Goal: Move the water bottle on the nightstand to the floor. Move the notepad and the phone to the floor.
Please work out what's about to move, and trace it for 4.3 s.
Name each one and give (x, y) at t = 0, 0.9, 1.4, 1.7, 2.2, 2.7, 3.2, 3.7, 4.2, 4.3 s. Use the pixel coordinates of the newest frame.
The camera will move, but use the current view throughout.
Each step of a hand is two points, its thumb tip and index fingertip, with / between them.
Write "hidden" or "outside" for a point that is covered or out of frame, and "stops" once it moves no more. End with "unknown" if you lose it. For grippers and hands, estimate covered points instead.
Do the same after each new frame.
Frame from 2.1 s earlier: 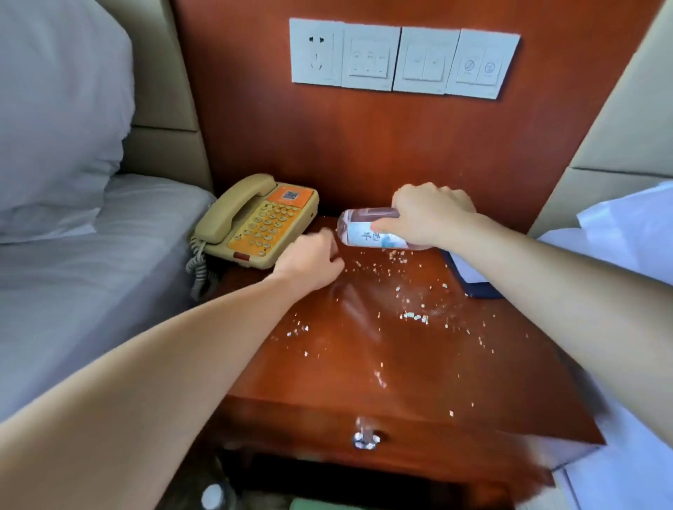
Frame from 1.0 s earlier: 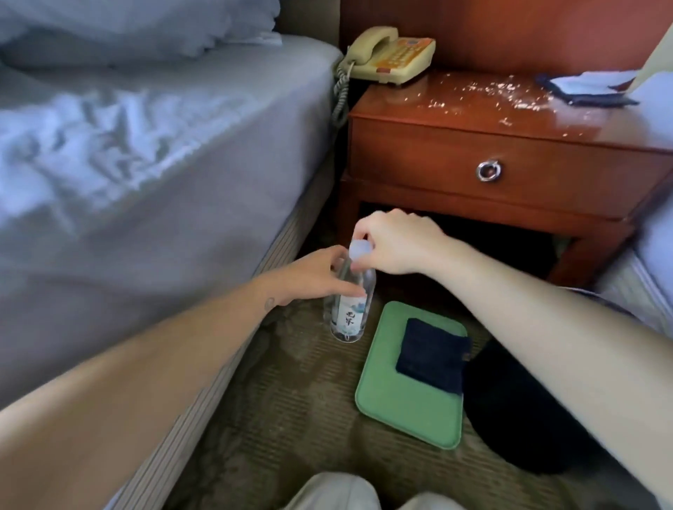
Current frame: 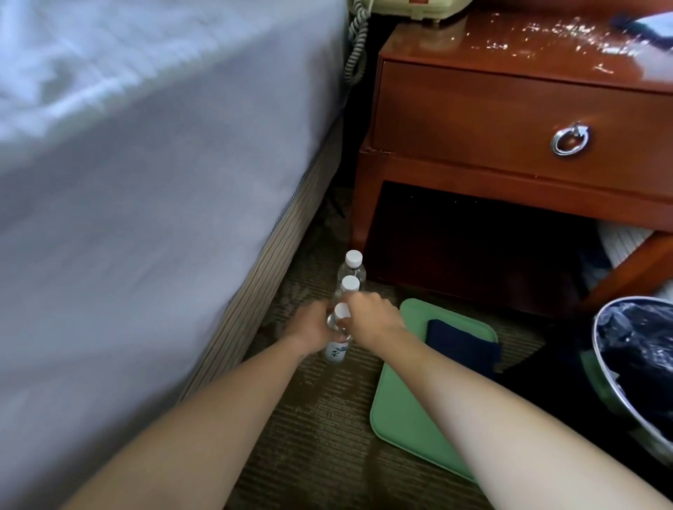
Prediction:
dark blue notepad with white paper: (650, 28) (650, 28) outside (666, 42) (658, 55) outside outside (589, 35) (439, 275) (412, 327)
left hand: (349, 338)/(341, 320) (542, 0)/(553, 17) outside outside outside outside outside outside (422, 300)/(415, 264) (394, 365)/(390, 325)
right hand: (348, 321)/(347, 308) outside outside outside outside outside outside outside (516, 329)/(504, 311) (480, 383)/(470, 361)

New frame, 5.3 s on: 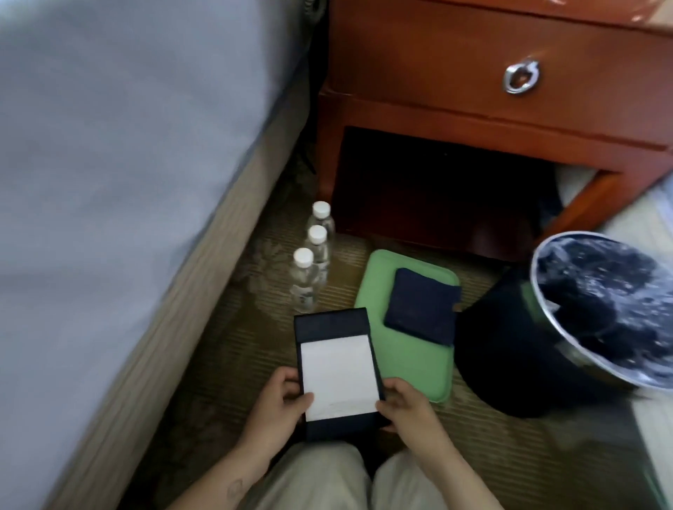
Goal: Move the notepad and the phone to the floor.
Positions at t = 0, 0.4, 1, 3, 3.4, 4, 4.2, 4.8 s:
dark blue notepad with white paper: (339, 372) (499, 453) (535, 496) hidden hidden hidden hidden hidden
left hand: (310, 401)/(305, 387) (442, 451)/(440, 436) (483, 497)/(487, 490) outside outside outside unknown
right hand: (380, 409)/(374, 394) (528, 501)/(517, 478) outside outside outside outside outside unknown

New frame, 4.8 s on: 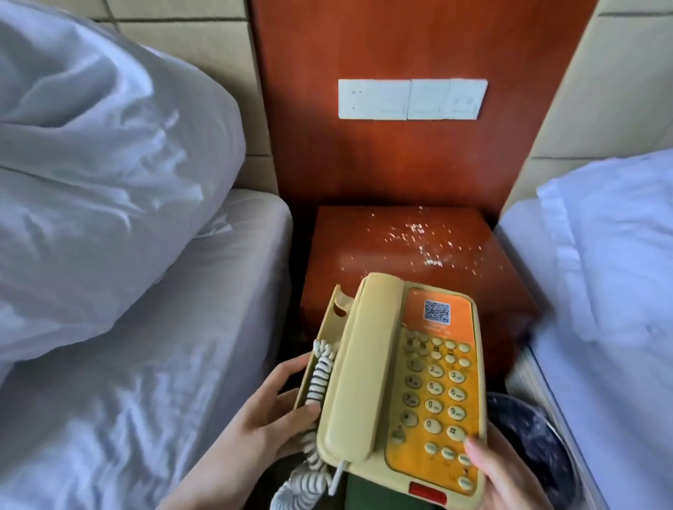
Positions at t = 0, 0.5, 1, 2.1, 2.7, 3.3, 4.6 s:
beige and orange telephone: (397, 389) outside outside outside outside outside outside
left hand: (323, 415)/(327, 363) outside outside outside outside outside outside
right hand: (463, 475)/(428, 407) outside outside outside outside outside outside

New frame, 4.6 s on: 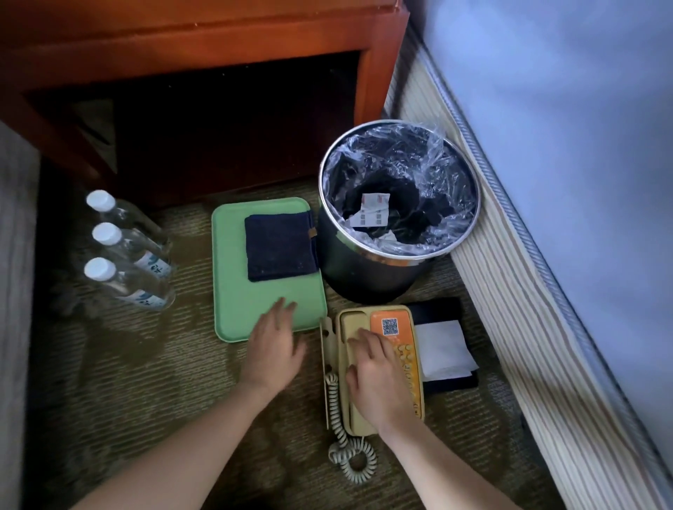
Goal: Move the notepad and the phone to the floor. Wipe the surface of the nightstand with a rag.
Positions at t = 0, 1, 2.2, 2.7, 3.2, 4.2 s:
blue rag: (281, 246) (281, 246) (272, 267) (253, 265) (141, 55) outside
green tray: (268, 269) (231, 279) (225, 222) stops
left hand: (304, 336)/(296, 298) (190, 339)/(195, 338) (237, 284)/(237, 290) (184, 228)/(182, 234) unknown
right hand: (349, 363)/(347, 332) (293, 336)/(280, 330) (272, 278)/(274, 282) unknown

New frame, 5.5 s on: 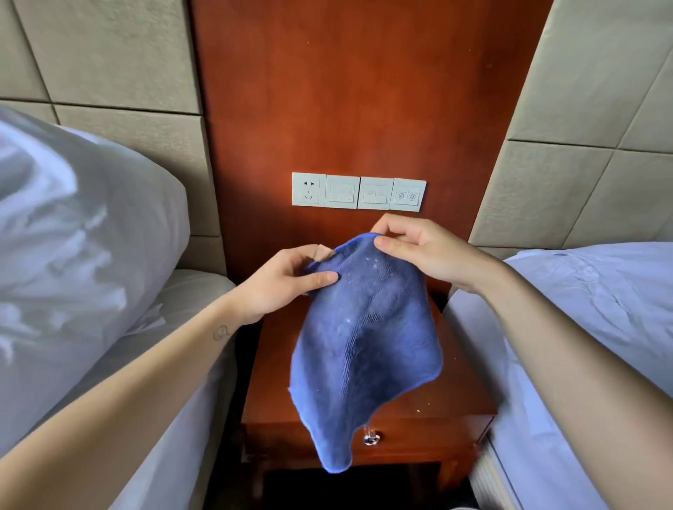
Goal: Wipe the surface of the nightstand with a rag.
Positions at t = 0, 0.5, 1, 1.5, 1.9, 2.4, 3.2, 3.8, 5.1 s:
blue rag: (363, 342) (337, 345) (330, 358) (329, 369) (328, 386) (324, 396) (359, 387) (364, 370) (314, 291)
left hand: (339, 279)/(329, 278) (293, 273)/(290, 270) (283, 286)/(289, 285) (272, 315)/(282, 308) (258, 402)/(267, 398) (268, 369)/(254, 356) (335, 327)/(332, 328) (280, 344)/(267, 327) (286, 339)/(279, 322)
right hand: (372, 242)/(369, 250) (402, 318)/(397, 319) (399, 307)/(394, 304) (385, 317)/(381, 316) (376, 417)/(374, 412) (374, 376)/(372, 361) (374, 356)/(378, 353) (364, 374)/(358, 370) (299, 296)/(297, 287)

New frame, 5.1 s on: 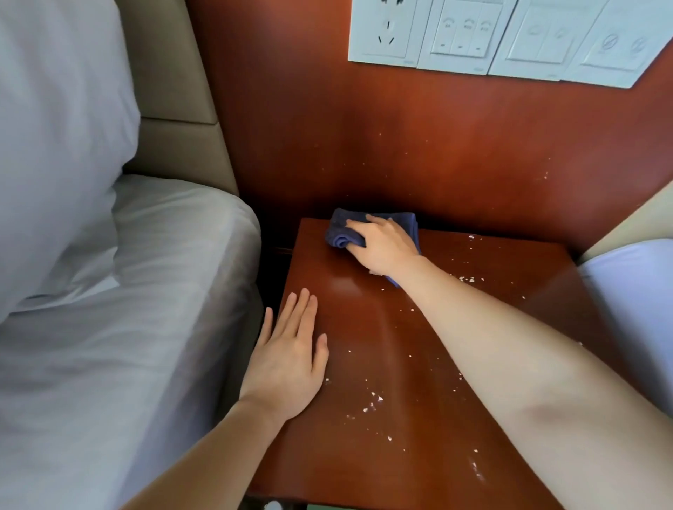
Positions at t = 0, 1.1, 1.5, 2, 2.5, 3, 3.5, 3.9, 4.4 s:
blue rag: (372, 233) (551, 265) (571, 303) (615, 412) (642, 370) (564, 279) (453, 255) (387, 300) (466, 229)
left hand: (321, 333)/(312, 290) (321, 332)/(313, 291) (325, 333)/(314, 293) (328, 336)/(315, 296) (379, 308)/(376, 271) (372, 304)/(365, 269) (369, 298)/(360, 255) (355, 292)/(350, 248) (367, 294)/(353, 254)
right hand: (348, 241)/(345, 223) (548, 265)/(544, 254) (575, 303)/(568, 301) (614, 430)/(574, 391) (648, 346)/(634, 366) (543, 263)/(545, 258) (435, 244)/(433, 234) (363, 306)/(366, 324) (474, 218)/(464, 229)

